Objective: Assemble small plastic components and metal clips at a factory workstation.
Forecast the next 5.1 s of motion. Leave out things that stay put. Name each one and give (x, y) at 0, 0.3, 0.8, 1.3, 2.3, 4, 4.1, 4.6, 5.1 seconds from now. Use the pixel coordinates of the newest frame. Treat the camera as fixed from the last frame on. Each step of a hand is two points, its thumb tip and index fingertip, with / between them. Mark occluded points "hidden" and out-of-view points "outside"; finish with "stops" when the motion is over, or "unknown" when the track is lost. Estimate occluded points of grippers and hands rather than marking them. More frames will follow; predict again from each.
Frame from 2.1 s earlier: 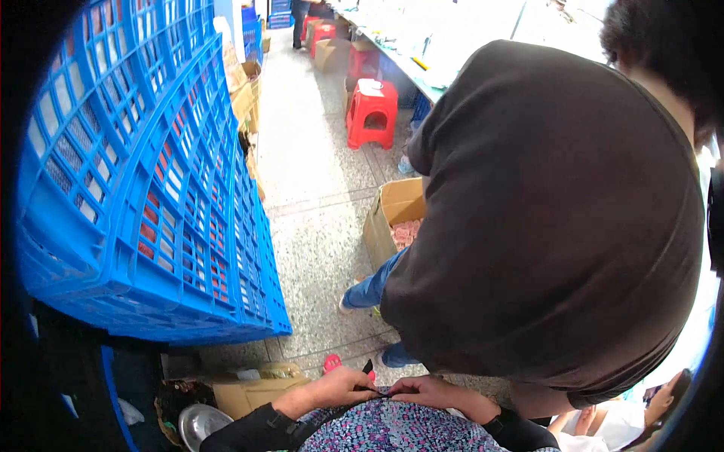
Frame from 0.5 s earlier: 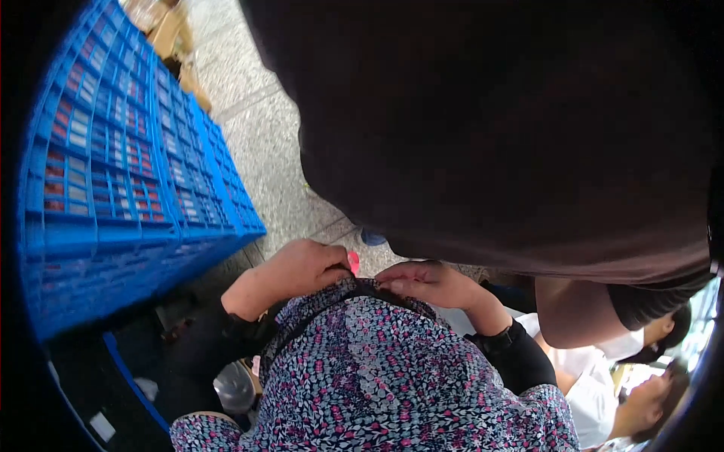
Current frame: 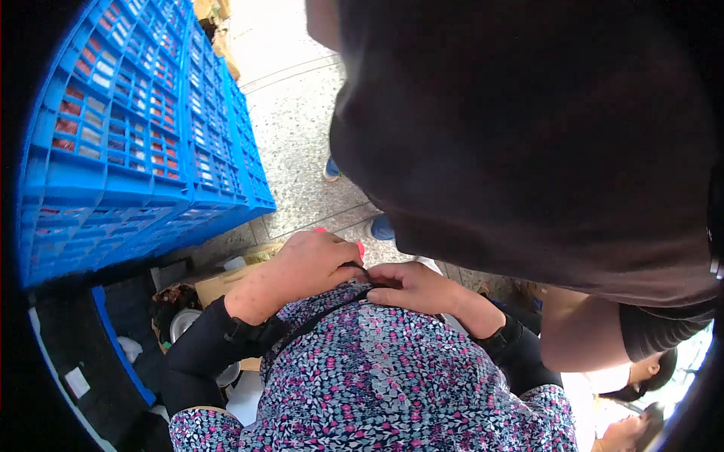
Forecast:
left hand: (358, 271)/(352, 262) (313, 271)/(315, 262) (313, 242)/(313, 236) (336, 250)/(343, 254) (395, 358)/(391, 350) (382, 385)/(393, 365) (384, 385)/(394, 367) (402, 352)/(398, 355) (380, 390)/(391, 368)
right hand: (372, 298)/(365, 280) (367, 297)/(358, 285) (384, 295)/(377, 278) (385, 321)/(386, 297) (406, 369)/(397, 364) (387, 396)/(401, 374) stops

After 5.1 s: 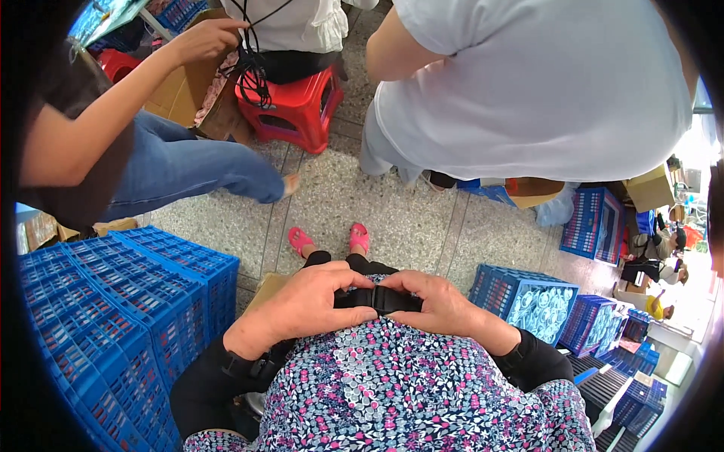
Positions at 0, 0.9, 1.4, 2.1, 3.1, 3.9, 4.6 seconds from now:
left hand: (370, 318)/(367, 287) (340, 325)/(340, 299) (311, 308)/(312, 287) (335, 327)/(331, 319) (286, 326)/(297, 349) (314, 349)/(310, 356) (305, 364)/(302, 361)
right hand: (394, 317)/(385, 283) (396, 317)/(385, 286) (420, 319)/(408, 296) (446, 300)/(440, 289) (460, 303)/(453, 296) (450, 303)/(447, 310) (455, 300)/(463, 317)

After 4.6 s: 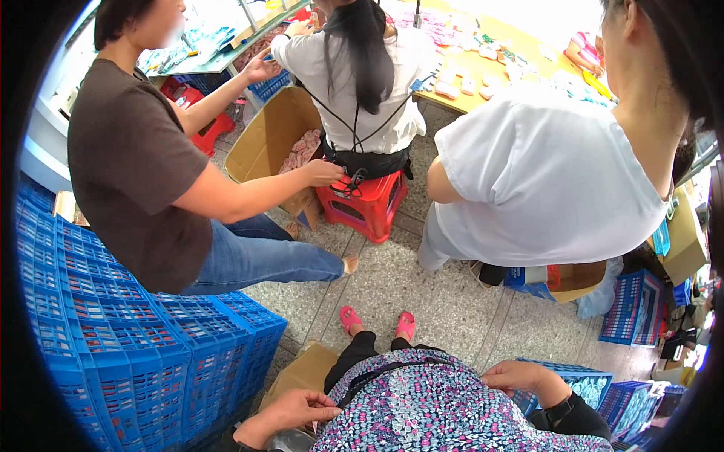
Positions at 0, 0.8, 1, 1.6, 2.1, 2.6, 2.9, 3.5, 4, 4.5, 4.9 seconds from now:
left hand: (336, 411)/(334, 410) (346, 406)/(335, 407) (343, 403)/(337, 402) (336, 408)/(331, 424) (347, 398)/(346, 412) (328, 388)/(336, 402) (344, 384)/(345, 401) (350, 383)/(340, 400) (347, 374)/(345, 391) (354, 370)/(349, 384) (358, 370)/(354, 382)
right hand: (478, 381)/(483, 395) (476, 378)/(475, 392) (477, 378)/(478, 391) (478, 381)/(480, 394) (485, 378)/(484, 388) (466, 380)/(470, 388) (462, 377)/(469, 381) (452, 379)/(451, 369) (449, 372)/(455, 366) (437, 366)/(439, 359) (434, 366)/(429, 358)

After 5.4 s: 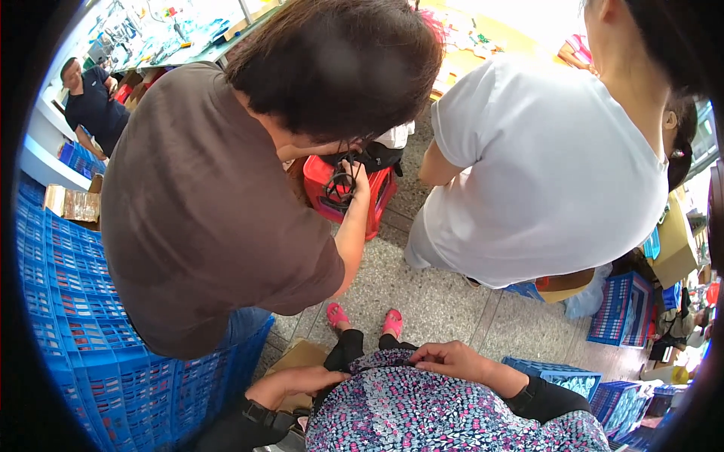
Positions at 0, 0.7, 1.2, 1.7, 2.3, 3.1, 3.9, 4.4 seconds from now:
left hand: (348, 378)/(341, 393) (346, 374)/(351, 387) (354, 375)/(357, 386) (359, 378)/(359, 381) (350, 377)/(353, 381) (254, 321)/(269, 332) (251, 306)/(253, 329) (250, 310)/(250, 331)
right hand: (418, 367)/(412, 360) (417, 365)/(411, 358) (419, 367)/(414, 359) (422, 367)/(414, 358) (415, 371)/(406, 363) (325, 330)/(325, 324) (298, 306)/(298, 304) (339, 303)/(340, 301)

